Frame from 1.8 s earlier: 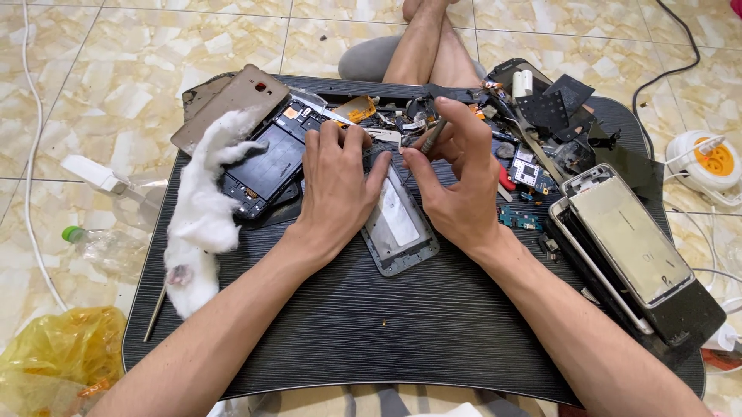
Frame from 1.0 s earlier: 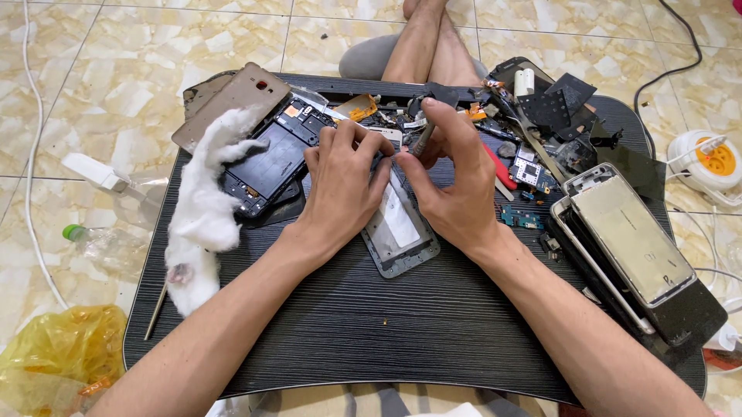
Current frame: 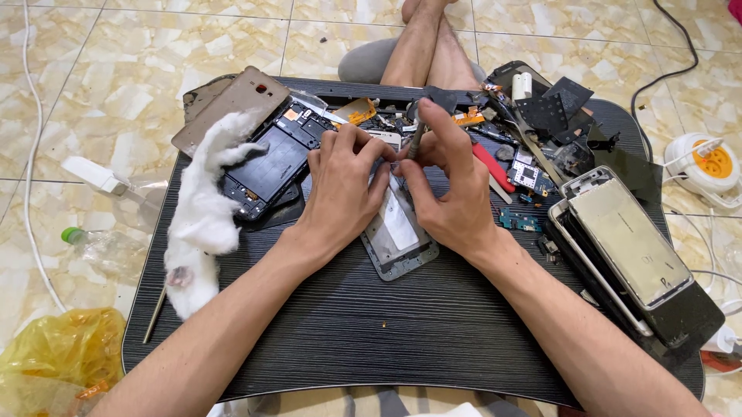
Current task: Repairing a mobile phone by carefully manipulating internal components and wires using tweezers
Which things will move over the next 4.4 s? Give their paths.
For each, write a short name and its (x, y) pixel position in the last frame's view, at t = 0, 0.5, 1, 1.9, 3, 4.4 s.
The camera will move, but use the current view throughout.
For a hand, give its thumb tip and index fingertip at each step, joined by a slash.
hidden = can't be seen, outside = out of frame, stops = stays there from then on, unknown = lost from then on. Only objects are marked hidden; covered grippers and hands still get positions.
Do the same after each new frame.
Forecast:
gray precision screwdriver: (415, 141) (420, 141) (425, 138) (434, 136) stops
right hand: (408, 158)/(428, 101) (411, 160)/(432, 104) (410, 154)/(438, 98) (407, 146)/(460, 93) (413, 140)/(463, 82) (413, 145)/(431, 102)

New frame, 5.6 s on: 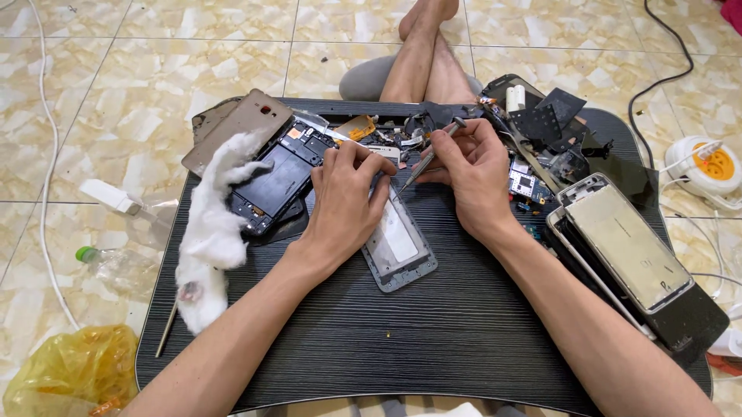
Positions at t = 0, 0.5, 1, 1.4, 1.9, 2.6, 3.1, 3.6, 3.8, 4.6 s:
gray precision screwdriver: (428, 159) (427, 159) (433, 158) (436, 158) (432, 163) (432, 162) (435, 159) (436, 158) (438, 157) (443, 146)
right hand: (437, 131)/(445, 131) (439, 131)/(445, 133) (447, 128)/(451, 130) (448, 127)/(450, 128) (442, 128)/(444, 128) (440, 129)/(443, 129) (448, 125)/(448, 128) (445, 126)/(447, 129) (447, 124)/(450, 127) (469, 117)/(470, 121)

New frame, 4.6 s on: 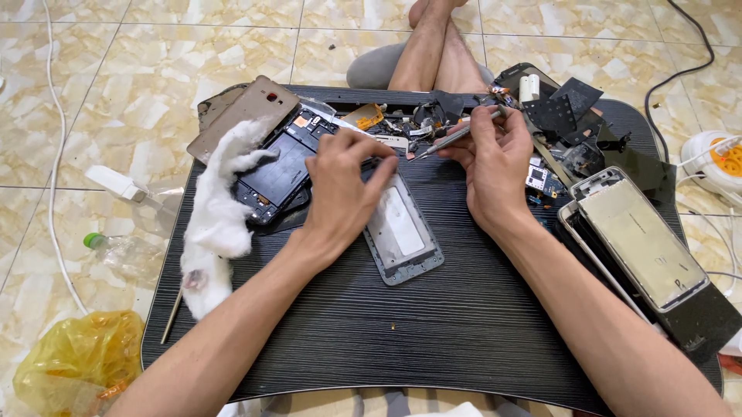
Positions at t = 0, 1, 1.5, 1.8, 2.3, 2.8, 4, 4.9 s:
gray precision screwdriver: (452, 137) (415, 139) (414, 140) (418, 138) (435, 143) (449, 133) (446, 135) (449, 124)
left hand: (392, 162)/(391, 161) (370, 145)/(369, 145) (368, 147)/(369, 145) (377, 146)/(368, 143) (382, 146)/(382, 142) (400, 152)/(408, 147) (396, 155)/(400, 155) (394, 163)/(395, 162)
right hand: (480, 106)/(481, 111) (438, 125)/(444, 129) (437, 127)/(441, 129) (442, 123)/(446, 128) (451, 115)/(461, 123) (464, 115)/(500, 111) (462, 116)/(500, 111) (436, 129)/(496, 92)

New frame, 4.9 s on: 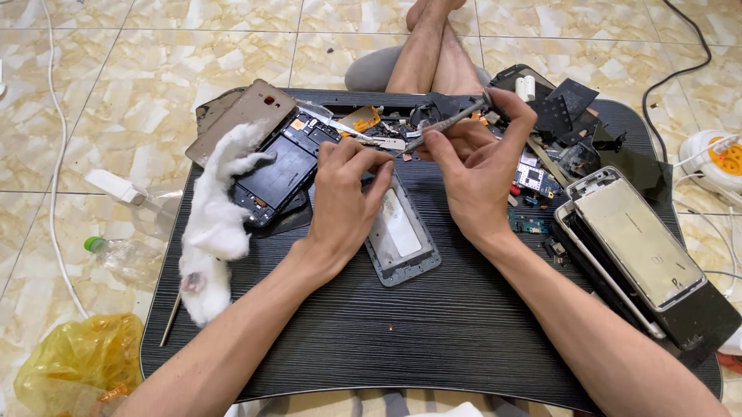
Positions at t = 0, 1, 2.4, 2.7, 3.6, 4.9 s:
gray precision screwdriver: (444, 125) (439, 139) (420, 151) (424, 152) stops
right hand: (431, 130)/(489, 93) (420, 160)/(465, 108) (406, 175)/(435, 129) (416, 171)/(437, 126) (418, 174)/(441, 123) (416, 170)/(443, 110)

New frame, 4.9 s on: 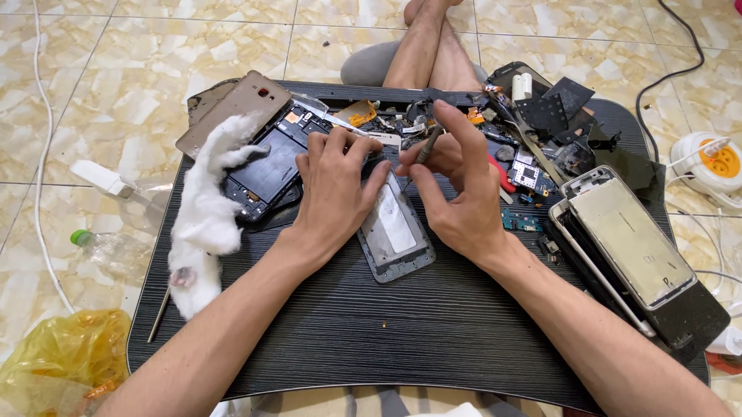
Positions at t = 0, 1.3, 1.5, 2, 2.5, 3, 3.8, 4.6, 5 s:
gray precision screwdriver: (427, 147) (431, 142) (424, 147) (432, 140) (421, 145) (421, 144) (491, 124) (461, 116) (419, 106)
left hand: (388, 164)/(379, 151) (388, 164)/(378, 151) (389, 165)/(379, 152) (389, 164)/(378, 151) (389, 164)/(379, 152) (387, 164)/(380, 152) (386, 194)/(384, 169) (375, 197)/(356, 185) (371, 202)/(348, 196)
right hand: (413, 165)/(442, 103) (407, 160)/(446, 102) (411, 169)/(436, 107) (414, 167)/(448, 98) (405, 168)/(425, 108) (406, 164)/(430, 107) (473, 116)/(529, 77) (449, 116)/(491, 78) (407, 107)/(443, 73)

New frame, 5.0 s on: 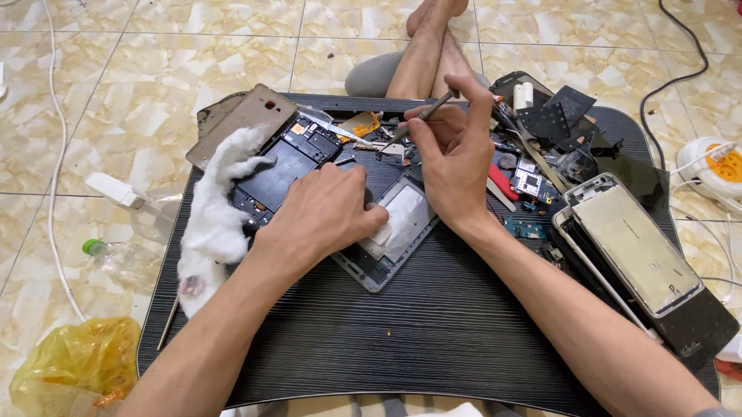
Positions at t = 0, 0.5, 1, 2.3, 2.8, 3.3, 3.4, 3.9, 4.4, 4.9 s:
gray precision screwdriver: (421, 117) (416, 121) (392, 129) (422, 130) stops
left hand: (375, 210)/(352, 204) (363, 162)/(348, 164) (355, 167)/(347, 160) (377, 153)/(375, 153) (373, 156)/(373, 157) stops
right hand: (410, 118)/(444, 85) (404, 124)/(440, 88) (397, 125)/(420, 97) (434, 121)/(469, 98) stops

